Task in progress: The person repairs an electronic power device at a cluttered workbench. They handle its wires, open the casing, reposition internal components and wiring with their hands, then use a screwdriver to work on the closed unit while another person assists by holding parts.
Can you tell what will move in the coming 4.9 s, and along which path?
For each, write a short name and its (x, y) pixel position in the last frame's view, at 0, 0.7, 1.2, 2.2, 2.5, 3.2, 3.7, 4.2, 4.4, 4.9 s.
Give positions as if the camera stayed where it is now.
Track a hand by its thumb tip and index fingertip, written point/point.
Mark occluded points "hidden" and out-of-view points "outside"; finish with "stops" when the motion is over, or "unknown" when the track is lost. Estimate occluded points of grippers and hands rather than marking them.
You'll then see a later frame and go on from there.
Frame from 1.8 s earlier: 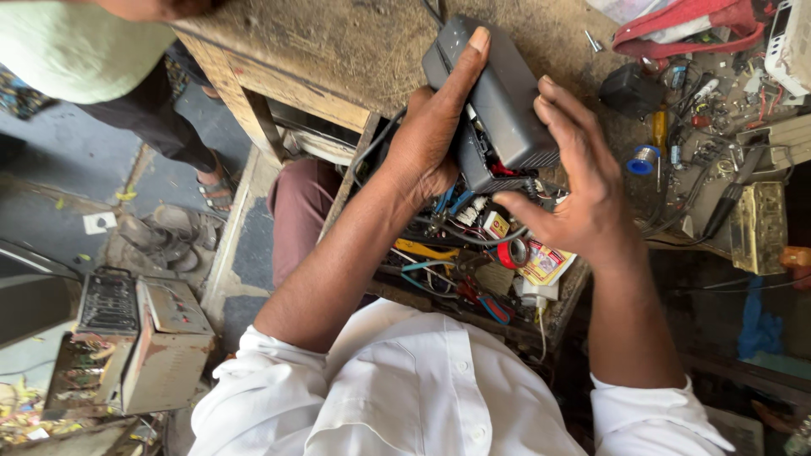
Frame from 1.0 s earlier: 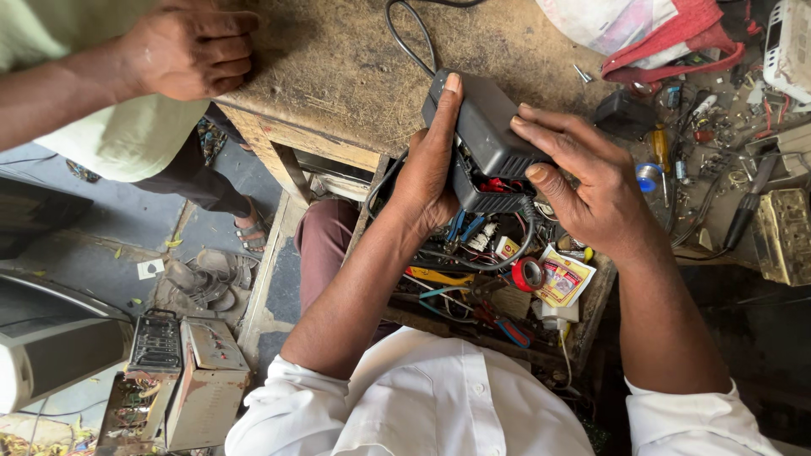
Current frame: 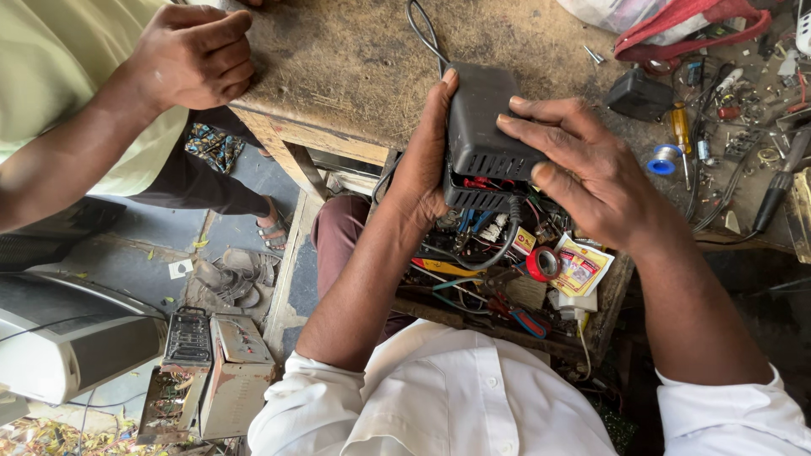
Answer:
black plastic casing cover: (489, 122) (477, 118) (483, 122) (483, 139) (485, 141) (505, 130) (539, 102) (551, 80) stops
black casing base with circuit board: (471, 187) (460, 180) (468, 186) (444, 178) (446, 182) (466, 176) (495, 150) (515, 138) stops
grey cable with strain relief: (504, 248) (472, 235) (486, 237) (488, 261) (488, 263) (503, 256) (528, 251) (562, 238) (570, 234) (570, 233)
left hand: (444, 72)/(499, 85) (440, 72)/(494, 87) (458, 76)/(497, 94) (469, 108)/(471, 101) (473, 104)/(471, 102) (468, 80)/(470, 93) (490, 88)/(481, 100) (512, 74)/(487, 97) stops
right hand: (532, 182)/(508, 124) (485, 204)/(493, 117) (493, 188)/(513, 127) (523, 186)/(523, 177) (527, 179)/(532, 174) (519, 202)/(537, 142) (582, 160)/(617, 91) (623, 116)/(623, 57) (627, 113)/(625, 53) (615, 113)/(633, 56)

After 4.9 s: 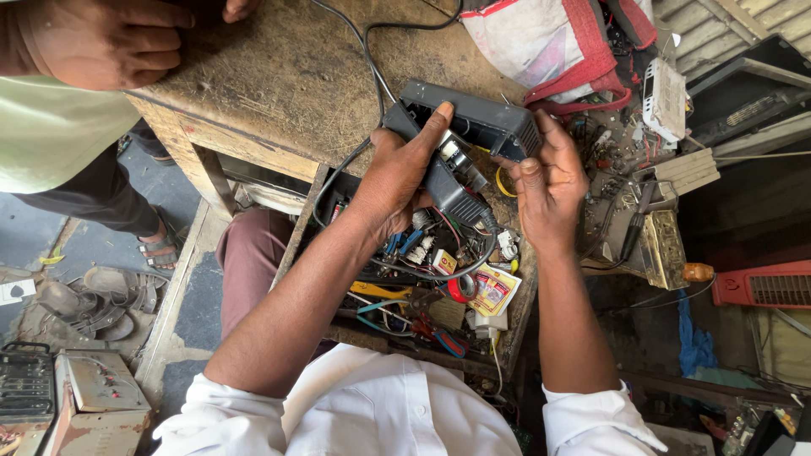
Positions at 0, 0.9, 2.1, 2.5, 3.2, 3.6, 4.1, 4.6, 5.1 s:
black plastic casing cover: (474, 117) (475, 123) (521, 89) (536, 91) (591, 198) (542, 224) (531, 190) (505, 172) (487, 186)
black casing base with circuit board: (446, 165) (444, 168) (418, 191) (413, 193) (424, 194) (439, 194) (442, 195) (456, 187) (446, 191)
grey cable with strain relief: (487, 256) (481, 256) (425, 295) (420, 298) (436, 300) (455, 290) (461, 285) stops
left hand: (447, 107)/(417, 129) (446, 109)/(418, 130) (389, 136)/(430, 156) (385, 139)/(424, 155) (416, 147)/(403, 122) (415, 168)/(394, 192) (437, 169)/(447, 175) (432, 121)/(463, 122) (406, 142)/(423, 121)
right hand: (525, 154)/(538, 108) (500, 165)/(527, 123) (535, 137)/(546, 111) (551, 129)/(567, 112) (657, 164)/(584, 135) (588, 174)/(519, 161) (564, 167)/(525, 139) (510, 153)/(498, 121) (484, 171)/(491, 125)

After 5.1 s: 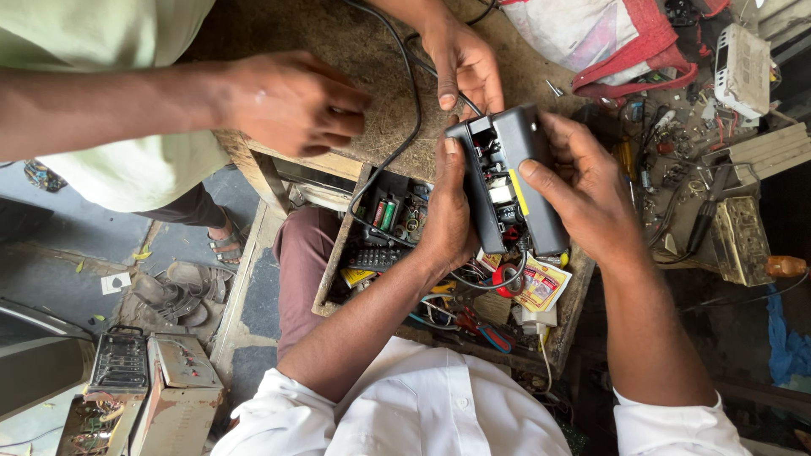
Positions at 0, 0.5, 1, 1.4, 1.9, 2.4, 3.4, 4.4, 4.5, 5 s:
black plastic casing cover: (532, 181) (528, 180) (527, 176) (533, 177) (540, 178) (542, 182) (581, 199) (524, 151) (524, 147) (508, 72)
black casing base with circuit board: (489, 187) (490, 186) (490, 185) (496, 187) (503, 188) (505, 194) (489, 204) (474, 198) (469, 196) (462, 191)
small black cooling fan: hidden hidden hidden hidden hidden hidden (493, 151) (474, 137) (466, 137) (458, 127)
grey cable with strain relief: (511, 280) (509, 277) (511, 278) (512, 280) (513, 282) (521, 283) (509, 295) (493, 300) (493, 299) (485, 290)
left hand: (447, 141)/(465, 118) (459, 141)/(460, 112) (465, 141)/(465, 112) (471, 141)/(467, 112) (462, 138)/(476, 111) (456, 155)/(501, 145) (442, 176)/(477, 168) (426, 172)/(468, 164) (426, 172)/(476, 167) (429, 159)/(463, 157)
right hand: (528, 167)/(536, 118) (520, 172)/(538, 120) (524, 166)/(539, 113) (534, 165)/(543, 113) (542, 160)/(543, 115) (543, 164)/(544, 118) (606, 176)/(588, 138) (523, 117)/(544, 103) (534, 113)/(549, 105) (484, 136)/(473, 101)

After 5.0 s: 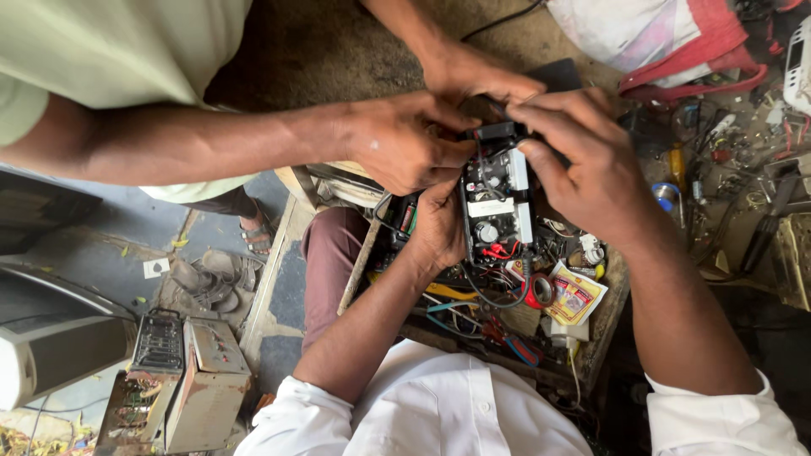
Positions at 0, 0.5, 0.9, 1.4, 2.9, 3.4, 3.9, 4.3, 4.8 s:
black casing base with circuit board: (497, 196) (494, 195) (495, 197) (496, 200) (497, 198) (494, 196) (495, 191) (494, 191) (504, 217)
small black cooling fan: (497, 132) (488, 129) (491, 125) (499, 134) (465, 296) stops
grey cable with strain relief: (517, 300) (515, 299) (516, 300) (516, 299) (513, 319) (522, 311) (507, 318) (509, 314) hidden
left hand: (463, 163)/(500, 162) (464, 156)/(499, 157) (494, 131)/(518, 148) (459, 132)/(479, 149) (432, 185)/(480, 224) (441, 162)/(494, 164) (475, 181)/(514, 182) (448, 192)/(477, 224) (438, 125)/(441, 143)
right hand: (525, 143)/(515, 107) (496, 142)/(490, 113) (502, 131)/(503, 113) (519, 132)/(519, 97) (541, 257)/(526, 267) (537, 260)/(515, 272) (535, 253)/(523, 271) (537, 260)/(521, 282) (543, 270)/(549, 268)

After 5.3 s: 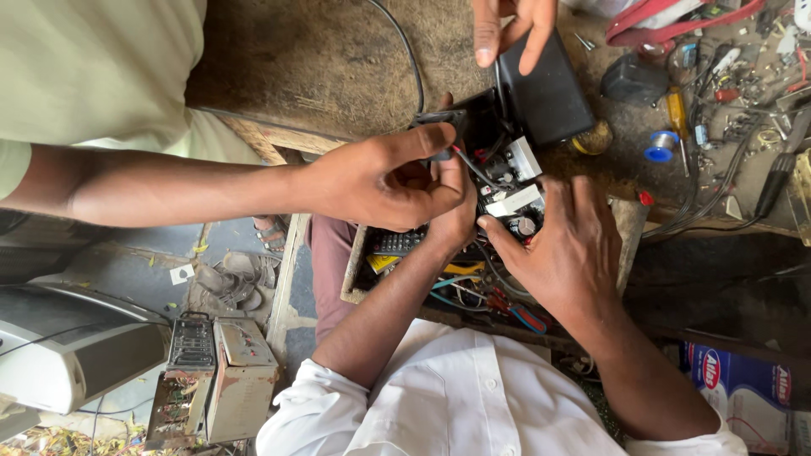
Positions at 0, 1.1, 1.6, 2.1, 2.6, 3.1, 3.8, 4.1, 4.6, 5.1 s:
black casing base with circuit board: (502, 177) (520, 183) (500, 206) (499, 182) (488, 181) (483, 171) (484, 173) (490, 169) (499, 159) (492, 158)
left hand: (435, 124)/(423, 129) (466, 253)/(492, 228) (494, 163)/(517, 154) (435, 209)/(461, 221) (428, 189)/(468, 217) (429, 218)/(465, 207) (480, 242)/(542, 246) (476, 231)/(540, 231) (492, 172)/(563, 180) (538, 194)/(567, 188)
right hand: (488, 225)/(538, 186) (573, 207)/(546, 144) (553, 223)/(517, 168) (527, 219)/(524, 148) (536, 215)/(544, 146) (541, 208)/(542, 187) (543, 271)/(553, 245) (558, 251)/(563, 236) (535, 264)/(549, 240) (531, 264)/(554, 242)

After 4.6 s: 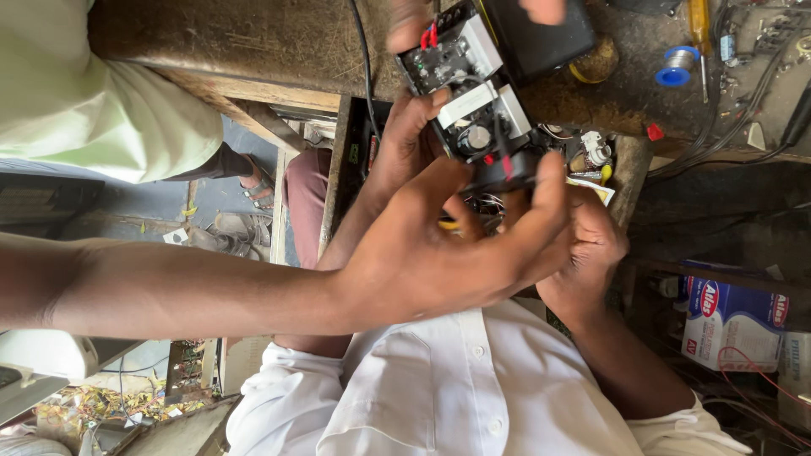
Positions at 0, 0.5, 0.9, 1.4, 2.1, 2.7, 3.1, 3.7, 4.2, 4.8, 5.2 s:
grey cable with strain relief: hidden hidden hidden hidden (470, 213) (494, 182) (505, 181) (499, 182) (502, 185) (494, 188) (481, 193)
left hand: (457, 113)/(548, 118) (526, 133)/(560, 123) (551, 209)/(550, 201) (507, 208)/(503, 200) (439, 86)/(444, 67) (444, 86)/(450, 66) (443, 82)/(454, 66) (450, 81)/(456, 63) (449, 87)/(456, 68) (455, 97)/(448, 65) (462, 97)/(451, 63)
right hand: (524, 214)/(540, 186) (521, 212)/(546, 186) (511, 221)/(533, 223) (500, 223)/(513, 225) (468, 226)/(484, 211) (500, 201)/(505, 176) (514, 198)/(518, 176) (506, 193)/(512, 181) (507, 196)/(513, 185) (499, 201)/(508, 191) (486, 205)/(495, 194)

